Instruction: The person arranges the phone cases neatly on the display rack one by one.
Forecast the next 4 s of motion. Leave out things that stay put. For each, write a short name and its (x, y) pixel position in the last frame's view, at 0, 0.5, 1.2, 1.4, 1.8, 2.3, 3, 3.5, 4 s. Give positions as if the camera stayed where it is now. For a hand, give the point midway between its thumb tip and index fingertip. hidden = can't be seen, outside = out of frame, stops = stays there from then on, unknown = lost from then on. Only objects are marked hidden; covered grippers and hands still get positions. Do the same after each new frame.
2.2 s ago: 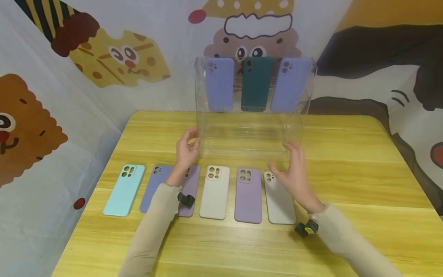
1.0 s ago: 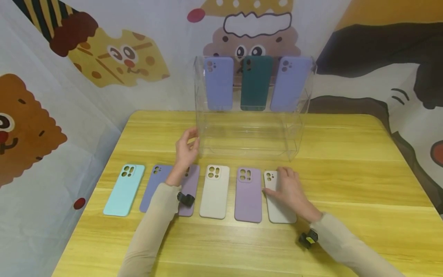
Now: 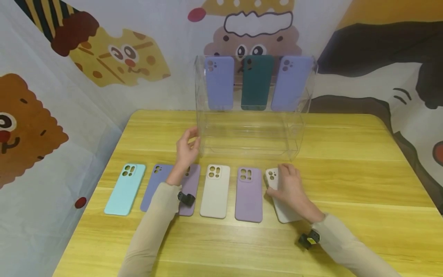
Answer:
white two-lens phone case: (282, 195) (279, 183) (254, 149) (242, 136) (230, 114) (220, 95) (216, 107) (215, 111) (216, 111)
right hand: (276, 178) (274, 165) (252, 131) (240, 117) (227, 95) (219, 78) (213, 90) (211, 96) (212, 97)

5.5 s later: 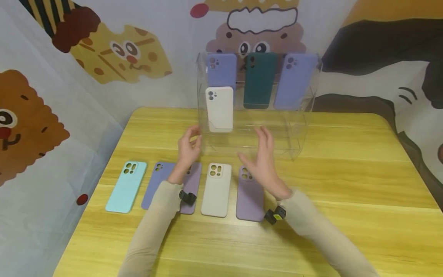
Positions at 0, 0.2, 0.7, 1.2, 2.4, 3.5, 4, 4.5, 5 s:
lilac phone case: (251, 194) (251, 194) (251, 194) (251, 194) (256, 194) (260, 154) (258, 114) (257, 97) (255, 104)
right hand: (248, 140) (250, 148) (250, 169) (246, 175) (245, 175) (255, 132) (259, 91) (259, 75) (255, 83)

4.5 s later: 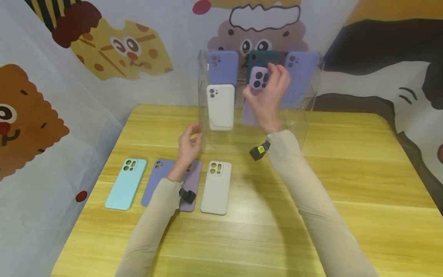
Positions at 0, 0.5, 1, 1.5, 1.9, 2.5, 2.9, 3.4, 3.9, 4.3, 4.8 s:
lilac phone case: (259, 95) (257, 102) (256, 105) stops
right hand: (261, 74) (257, 81) (254, 86) (253, 86) (253, 86) (257, 87) (271, 92) (304, 102) (313, 112) (311, 119) (310, 120)

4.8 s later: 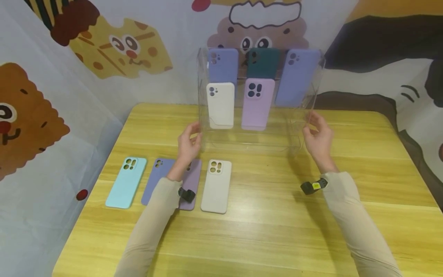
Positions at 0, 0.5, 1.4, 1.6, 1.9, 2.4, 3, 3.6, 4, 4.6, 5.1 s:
mint turquoise phone case: (127, 182) (127, 182) (127, 182) (128, 183) (128, 183) (128, 181) (142, 165) (171, 144) (200, 133) (249, 115) (288, 95)
left hand: (200, 129) (181, 140) (133, 162) (132, 165) (131, 167) (129, 165) (144, 150) (175, 130) (204, 119) (253, 100) (293, 76)

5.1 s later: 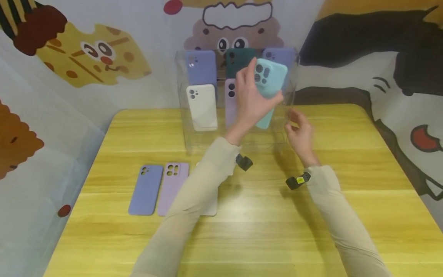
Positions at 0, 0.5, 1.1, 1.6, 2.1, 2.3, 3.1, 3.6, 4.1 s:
mint turquoise phone case: (265, 94) (276, 87) (276, 100) (275, 104) stops
left hand: (269, 74) (280, 68) (281, 82) (280, 87) (280, 87) (280, 86) (251, 91) (209, 110) (171, 130)

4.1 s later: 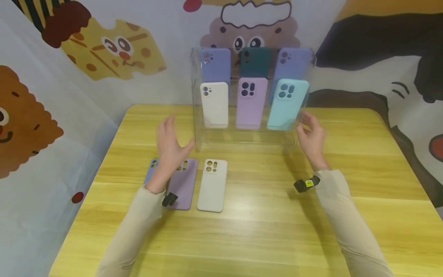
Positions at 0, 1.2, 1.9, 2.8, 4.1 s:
periwinkle blue phone case: (152, 174) (156, 183) (153, 183) (176, 162) (221, 120)
left hand: (184, 126) (159, 167) (159, 164) (183, 142) (224, 104)

